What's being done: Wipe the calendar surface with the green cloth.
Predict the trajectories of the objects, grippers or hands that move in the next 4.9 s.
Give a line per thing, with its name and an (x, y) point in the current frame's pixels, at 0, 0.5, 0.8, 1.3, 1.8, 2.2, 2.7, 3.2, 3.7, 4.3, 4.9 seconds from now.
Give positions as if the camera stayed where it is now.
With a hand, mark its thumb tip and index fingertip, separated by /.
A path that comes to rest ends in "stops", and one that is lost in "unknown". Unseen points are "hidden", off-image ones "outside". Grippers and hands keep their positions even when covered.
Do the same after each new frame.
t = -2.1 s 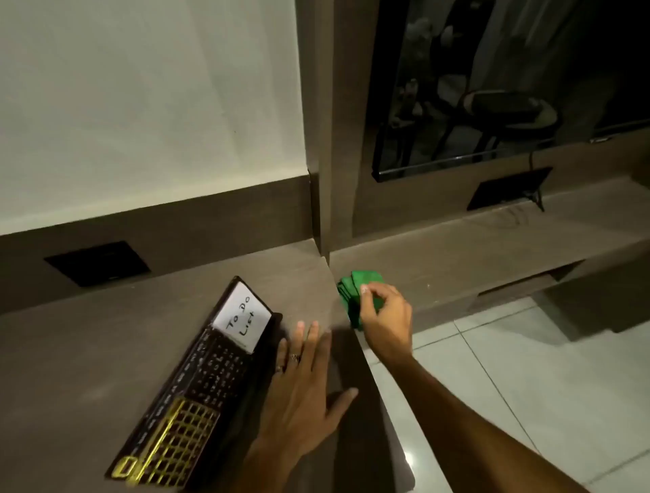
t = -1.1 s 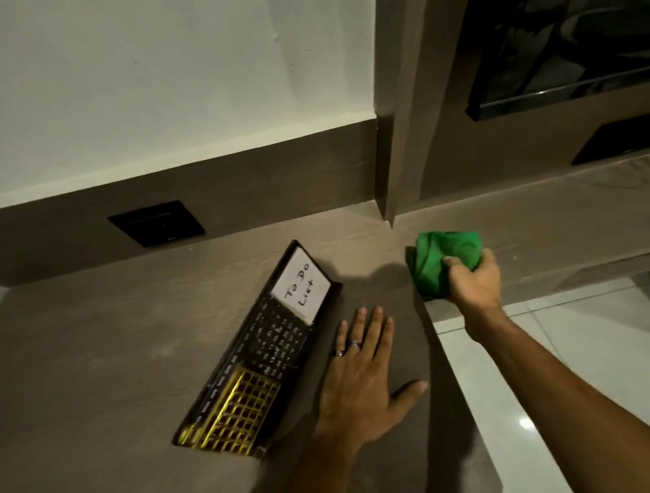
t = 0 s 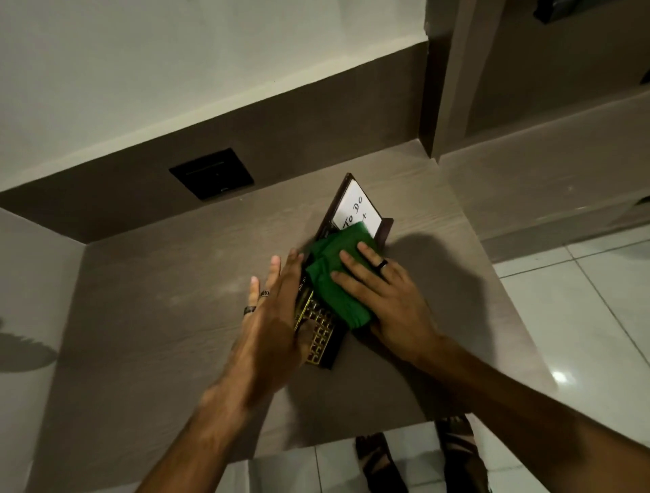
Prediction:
green cloth: (341, 272) (337, 293) (345, 312) (366, 275) (343, 273) (337, 266) (322, 272) (349, 293) (345, 303) (370, 231) (371, 224)
left hand: (309, 319)/(294, 248) (309, 320)/(296, 249) (307, 329)/(300, 249) (315, 322)/(301, 250) (316, 320)/(301, 250) (318, 323)/(288, 248) (326, 337)/(319, 277) (305, 327)/(280, 254) (305, 322)/(285, 249) (308, 326)/(286, 251) (310, 325)/(288, 252)
right hand: (354, 310)/(340, 266) (345, 323)/(323, 284) (355, 346)/(331, 306) (376, 298)/(358, 266) (356, 306)/(338, 260) (356, 299)/(330, 253) (330, 314)/(302, 275) (366, 329)/(332, 291) (362, 321)/(340, 309) (407, 251)/(381, 227) (395, 257)/(371, 227)

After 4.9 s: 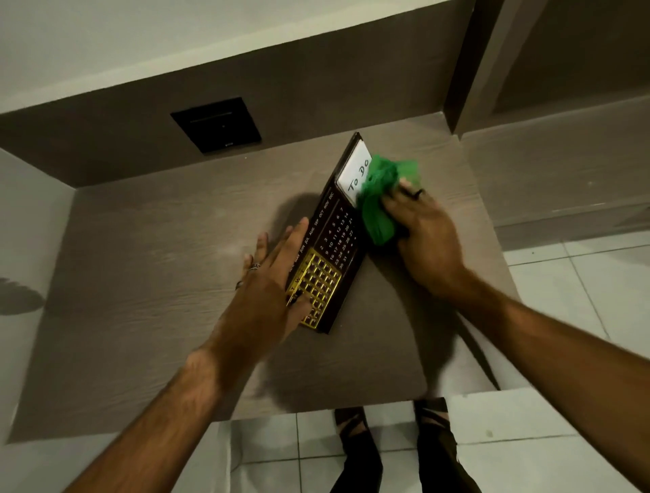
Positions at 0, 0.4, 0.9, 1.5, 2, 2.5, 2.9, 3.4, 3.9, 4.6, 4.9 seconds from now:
green cloth: (385, 197) (402, 183) (397, 185) (397, 190) (401, 194) (357, 253) (381, 206) (345, 186) (345, 172) (375, 139) (376, 150)
brown and gold desk calendar with to-do note: (331, 238) (333, 237) (333, 237) (337, 238) (337, 233) (334, 237) (336, 237) (338, 240) (340, 237) stops
left hand: (313, 295)/(299, 216) (311, 293)/(300, 214) (311, 295)/(298, 215) (311, 294)/(299, 215) (313, 292)/(302, 210) (312, 295)/(301, 214) (312, 292)/(302, 213) (314, 292)/(306, 214) (316, 292)/(309, 213) (318, 293)/(308, 213) (319, 292)/(313, 214)
right hand: (405, 234)/(384, 200) (413, 227)/(400, 180) (411, 227)/(394, 182) (418, 234)/(403, 186) (420, 247)/(411, 191) (378, 277)/(360, 255) (404, 221)/(391, 196) (379, 221)/(345, 186) (383, 206)/(348, 175) (394, 197)/(377, 150) (396, 200)/(384, 150)

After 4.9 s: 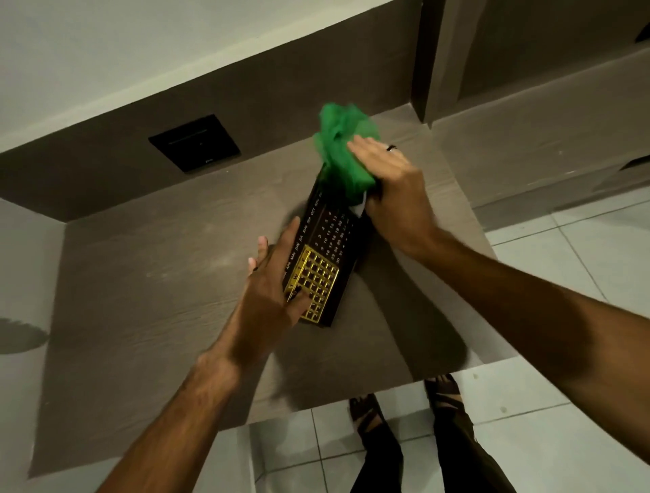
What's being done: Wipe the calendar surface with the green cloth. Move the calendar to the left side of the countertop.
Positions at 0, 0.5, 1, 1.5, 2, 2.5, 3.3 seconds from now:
green cloth: (345, 148) (333, 235) (387, 186) (339, 317) (423, 265) (480, 158) (481, 154)
left hand: (310, 290)/(294, 217) (314, 293)/(305, 224) (314, 291)/(298, 214) (311, 295)/(303, 212) (316, 274)/(275, 203) (465, 267)/(432, 222) (391, 283)/(361, 207)
right hand: (373, 193)/(355, 147) (371, 260)/(337, 240) (416, 209)/(390, 189) (357, 365)/(338, 348) (455, 280)/(436, 242) (491, 184)/(483, 149) (379, 226)/(367, 161)

